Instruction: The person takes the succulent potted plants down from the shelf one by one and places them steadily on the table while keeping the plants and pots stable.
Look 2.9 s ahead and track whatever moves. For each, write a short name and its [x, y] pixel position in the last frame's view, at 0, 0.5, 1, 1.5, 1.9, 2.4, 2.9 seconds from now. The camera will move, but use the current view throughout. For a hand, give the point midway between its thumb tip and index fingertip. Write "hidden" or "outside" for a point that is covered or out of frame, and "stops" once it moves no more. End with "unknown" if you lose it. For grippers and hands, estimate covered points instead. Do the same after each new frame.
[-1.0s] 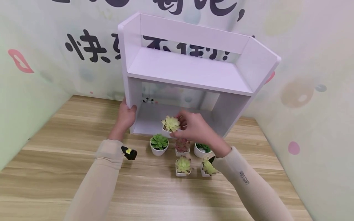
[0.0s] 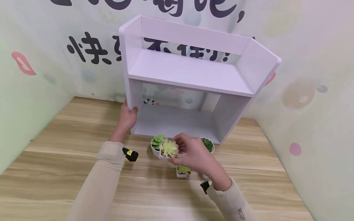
pale yellow-green succulent in white square pot: [168, 150] [166, 157] [162, 162] [161, 164] [158, 166] stops
right hand: [170, 152] [169, 157] [165, 162] [162, 164] stops

